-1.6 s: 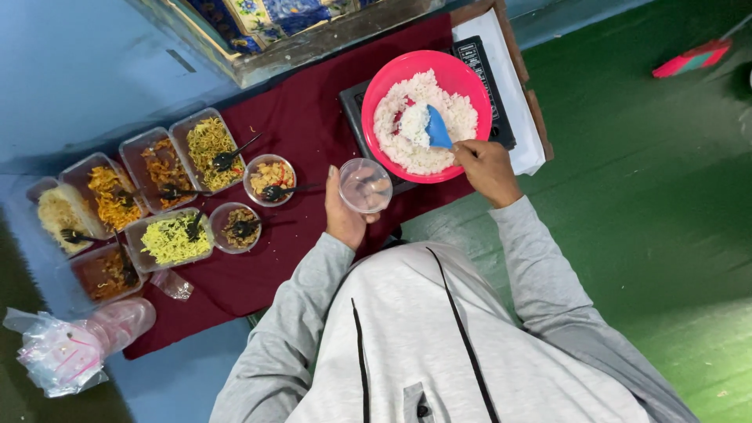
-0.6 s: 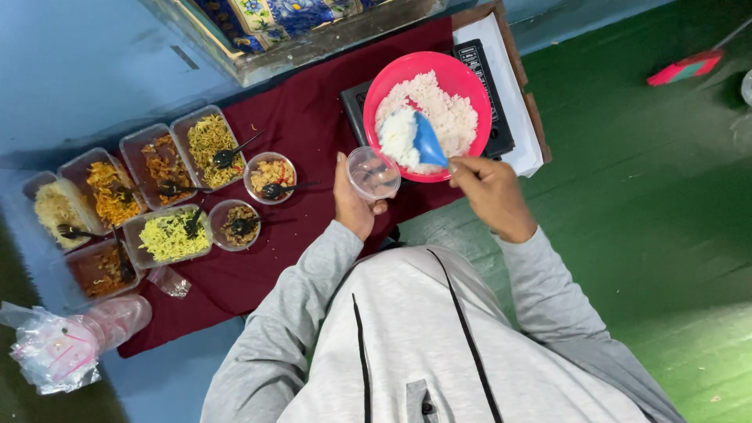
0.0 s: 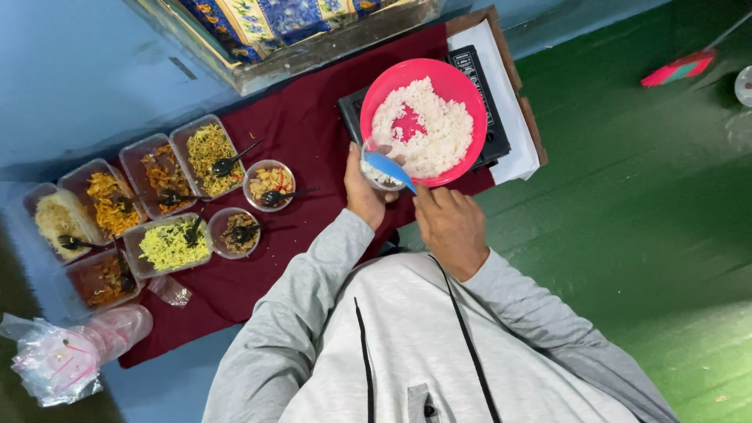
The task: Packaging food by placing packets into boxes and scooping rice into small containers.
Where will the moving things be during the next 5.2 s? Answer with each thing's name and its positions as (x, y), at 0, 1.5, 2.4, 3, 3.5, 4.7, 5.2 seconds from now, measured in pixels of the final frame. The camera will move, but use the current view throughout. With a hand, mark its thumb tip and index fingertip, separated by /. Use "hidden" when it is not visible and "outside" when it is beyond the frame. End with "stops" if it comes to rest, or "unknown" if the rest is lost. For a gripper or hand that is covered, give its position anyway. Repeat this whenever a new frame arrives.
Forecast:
small clear round plastic cup: (385, 166) (373, 185) (380, 185) (378, 175) (370, 171) (365, 186) (367, 197)
blue plastic rice paddle: (392, 169) (449, 111) (424, 132) (441, 129) (376, 173) (380, 173) (458, 104)
left hand: (354, 143)/(388, 150) (345, 159)/(385, 169) (352, 157)/(386, 169) (346, 149)/(390, 157) (342, 147)/(380, 155) (338, 160)/(365, 167) (339, 171)/(376, 180)
right hand: (416, 202)/(417, 187) (463, 138)/(467, 134) (441, 147)/(443, 155) (465, 155)/(460, 160) (407, 201)/(404, 187) (416, 201)/(412, 188) (470, 128)/(476, 125)

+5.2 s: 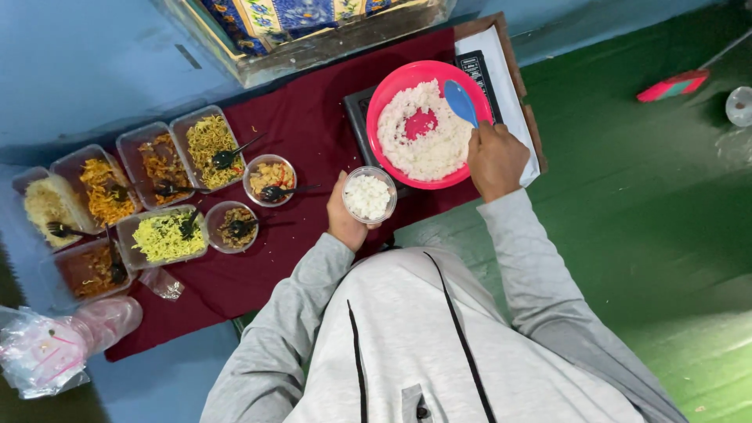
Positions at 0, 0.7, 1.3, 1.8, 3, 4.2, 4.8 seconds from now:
small clear round plastic cup: (369, 195) (373, 192) (376, 190) (372, 186) (366, 176) (362, 192) (376, 191)
blue plastic rice paddle: (463, 107) (451, 111) (427, 139) (440, 137) (373, 179) (434, 131) (444, 132)
left hand: (341, 168)/(378, 179) (347, 166)/(380, 176) (351, 166)/(379, 176) (345, 161)/(377, 173) (337, 155)/(368, 162) (336, 164)/(365, 174) (352, 165)/(381, 175)
right hand: (475, 131)/(480, 128) (465, 133)/(470, 140) (445, 155)/(443, 160) (463, 160)/(460, 159) (412, 206)/(405, 194) (463, 163)/(463, 156) (461, 157)/(467, 163)

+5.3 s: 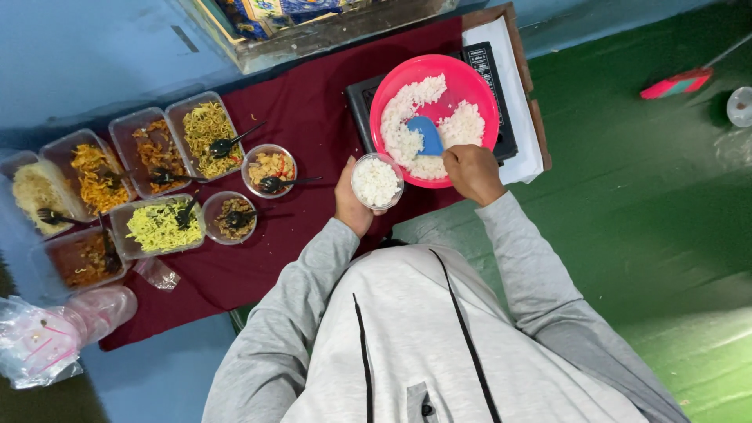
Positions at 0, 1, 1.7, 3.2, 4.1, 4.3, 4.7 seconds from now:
small clear round plastic cup: (377, 182) (369, 182) (346, 193) (236, 260) (208, 260) (219, 259) (223, 264)
blue plastic rice paddle: (428, 137) (437, 132) (345, 195) (212, 284) (174, 293) (178, 287) (296, 223)
left hand: (354, 155)/(381, 167) (342, 156)/(373, 166) (312, 172)/(345, 175) (201, 241)/(230, 233) (177, 236)/(201, 234) (190, 235)/(216, 232) (194, 241)/(221, 236)
right hand: (446, 157)/(448, 165) (465, 159)/(460, 158) (385, 219)/(382, 207) (253, 316)/(250, 303) (213, 326)/(209, 314) (216, 319)/(212, 309) (322, 263)/(325, 252)

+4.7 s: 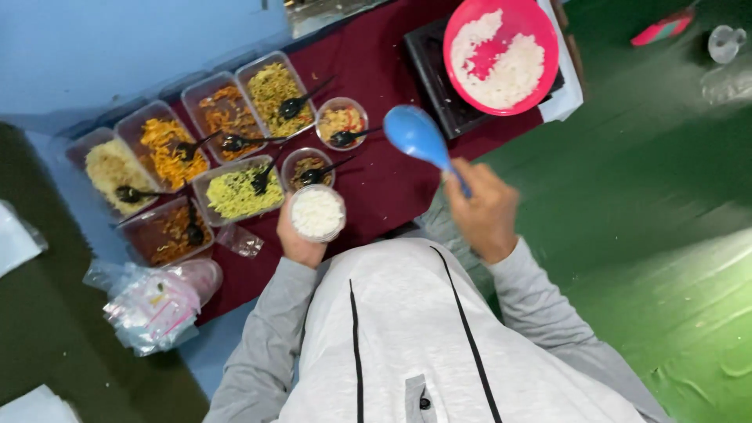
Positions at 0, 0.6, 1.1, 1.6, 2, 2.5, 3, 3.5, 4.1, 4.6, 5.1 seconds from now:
small clear round plastic cup: (317, 214) (322, 210) (322, 205) (330, 196) (331, 194) (332, 191) (348, 172) (353, 169) (353, 168) (370, 147) (372, 146)
blue plastic rice paddle: (422, 140) (526, 34) (526, 57) (504, 58) (507, 58) (523, 54) (498, 62) (489, 60) (507, 56) (481, 84) (404, 130)
left hand: (291, 194)/(311, 188) (290, 197)/(329, 182) (289, 194)/(324, 181) (298, 182)/(333, 172) (300, 178)/(336, 171) (302, 171)/(339, 166) (319, 148)/(351, 149) (321, 145)/(353, 147) (322, 143)/(356, 145) (337, 121)/(361, 126) (343, 119)/(372, 127)
right hand: (451, 173)/(452, 162) (540, 67)/(538, 69) (531, 80)/(535, 88) (515, 84)/(519, 91) (514, 88)/(519, 94) (525, 84)/(529, 90) (514, 84)/(516, 94) (498, 78)/(497, 89) (520, 80)/(514, 84) (515, 113)/(507, 105) (442, 158)/(440, 147)

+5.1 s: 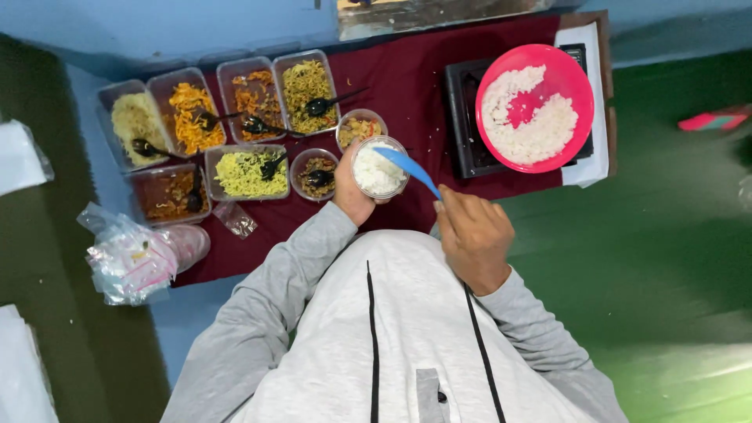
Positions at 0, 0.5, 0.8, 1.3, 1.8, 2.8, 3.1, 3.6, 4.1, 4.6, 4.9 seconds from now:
small clear round plastic cup: (380, 168) (377, 171) (377, 175) (364, 180) (360, 181) (358, 177) (362, 178) (364, 175) (364, 173) (357, 172) (352, 175)
blue plastic rice paddle: (408, 166) (396, 173) (405, 168) (555, 112) (543, 120) (528, 131) (537, 137) (480, 144) (373, 172) (376, 168) (363, 181)
left hand: (358, 135)/(384, 150) (353, 135)/(377, 150) (354, 138)/(377, 152) (340, 148)/(366, 158) (337, 150)/(364, 161) (335, 146)/(365, 155) (339, 147)/(368, 158) (340, 145)/(362, 156) (340, 140)/(365, 154) (328, 140)/(354, 150) (325, 141)/(350, 151)
right hand: (437, 202)/(438, 192) (431, 207)/(429, 196) (435, 205)/(435, 193) (558, 149)/(563, 151) (547, 149)/(545, 159) (540, 153)/(535, 157) (551, 164)/(544, 164) (508, 180)/(501, 174) (410, 199)/(410, 190) (412, 199)/(409, 189) (405, 205)/(403, 197)

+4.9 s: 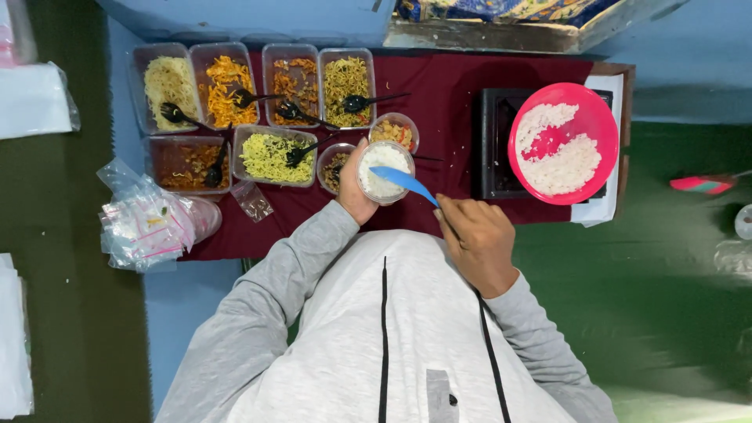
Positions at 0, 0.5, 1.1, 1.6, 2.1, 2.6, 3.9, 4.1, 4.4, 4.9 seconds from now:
small clear round plastic cup: (385, 173) (374, 178) (334, 196) (335, 198) (367, 194) (394, 207) (423, 214) (415, 211) (409, 206) (418, 210)
blue plastic rice paddle: (404, 180) (398, 189) (353, 207) (336, 224) (378, 226) (420, 222) (437, 226) (448, 213) (446, 210) (446, 177)
left hand: (366, 135)/(387, 149) (349, 142)/(376, 155) (311, 165)/(340, 167) (316, 167)/(342, 174) (343, 167)/(367, 169) (369, 183)/(392, 183) (401, 192)/(416, 190) (396, 190)/(410, 188) (380, 187)/(399, 180) (392, 191)/(412, 180)
right hand: (441, 210)/(441, 201) (434, 216)/(432, 205) (387, 223)/(375, 205) (370, 237)/(360, 222) (413, 233)/(402, 220) (456, 225)/(440, 214) (472, 222)/(457, 215) (482, 220)/(470, 210) (476, 219)/(465, 206) (453, 201)/(462, 212)

